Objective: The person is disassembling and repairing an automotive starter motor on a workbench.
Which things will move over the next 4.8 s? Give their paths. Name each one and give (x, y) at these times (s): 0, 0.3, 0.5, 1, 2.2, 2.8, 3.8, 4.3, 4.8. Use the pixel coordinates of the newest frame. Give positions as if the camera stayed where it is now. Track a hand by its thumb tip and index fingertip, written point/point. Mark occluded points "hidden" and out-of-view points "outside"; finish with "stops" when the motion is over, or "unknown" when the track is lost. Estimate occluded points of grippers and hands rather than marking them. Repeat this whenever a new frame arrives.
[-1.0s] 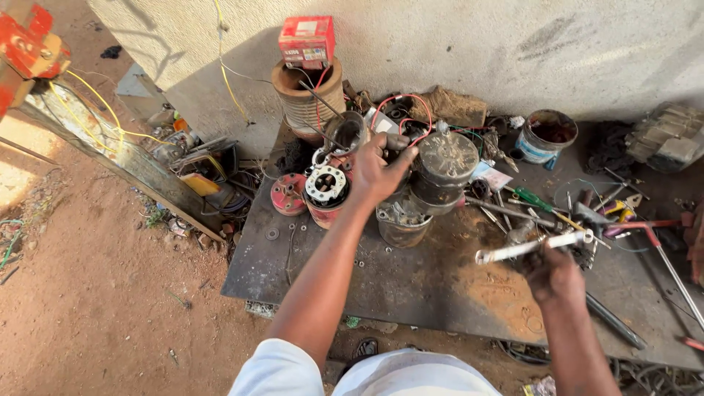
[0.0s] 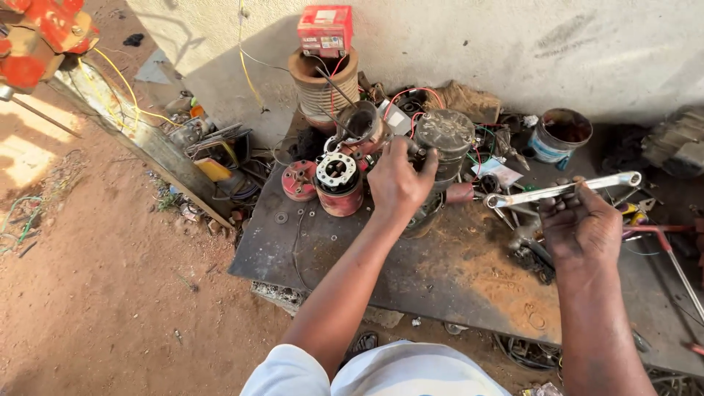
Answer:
silver double-ended ring wrench: (564, 190) (556, 160) (536, 135) (485, 131) (474, 159) (466, 86) (477, 185) (329, 131) (475, 133)
dark cylindrical starter motor assembly: (441, 148) (436, 145) (436, 143) (431, 148) (433, 144) (430, 137) (433, 139) (436, 130) (428, 140)
left hand: (433, 150)/(410, 151) (428, 146)/(411, 153) (426, 146)/(408, 146) (433, 160)/(411, 132) (431, 161)/(414, 143) (430, 159)/(406, 131) (431, 157)/(411, 142) (423, 136)/(378, 124) (411, 141)/(400, 136)
right hand: (583, 183)/(580, 183) (575, 151)/(573, 154) (557, 123)/(556, 125) (476, 141)/(452, 135) (522, 181)/(490, 155) (449, 105)/(454, 101) (492, 200)/(495, 195) (322, 152)/(307, 129) (503, 120)/(532, 109)

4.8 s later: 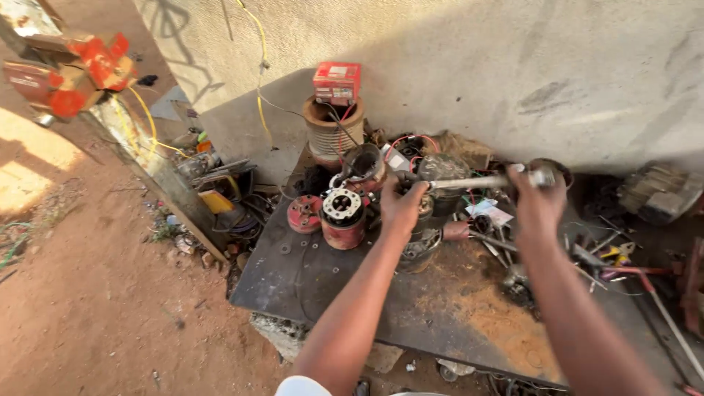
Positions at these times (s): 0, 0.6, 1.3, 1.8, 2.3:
silver double-ended ring wrench: (482, 181) (524, 173) (525, 177) (416, 233) (454, 154)
left hand: (424, 184)/(414, 179) (449, 209)/(426, 182) (446, 210)/(429, 188) (446, 215)/(430, 192) (444, 208)/(430, 183)
right hand: (508, 172)/(532, 165) (552, 159)/(534, 145) (495, 206)/(444, 187) (412, 290)/(394, 275) (453, 125)/(461, 115)

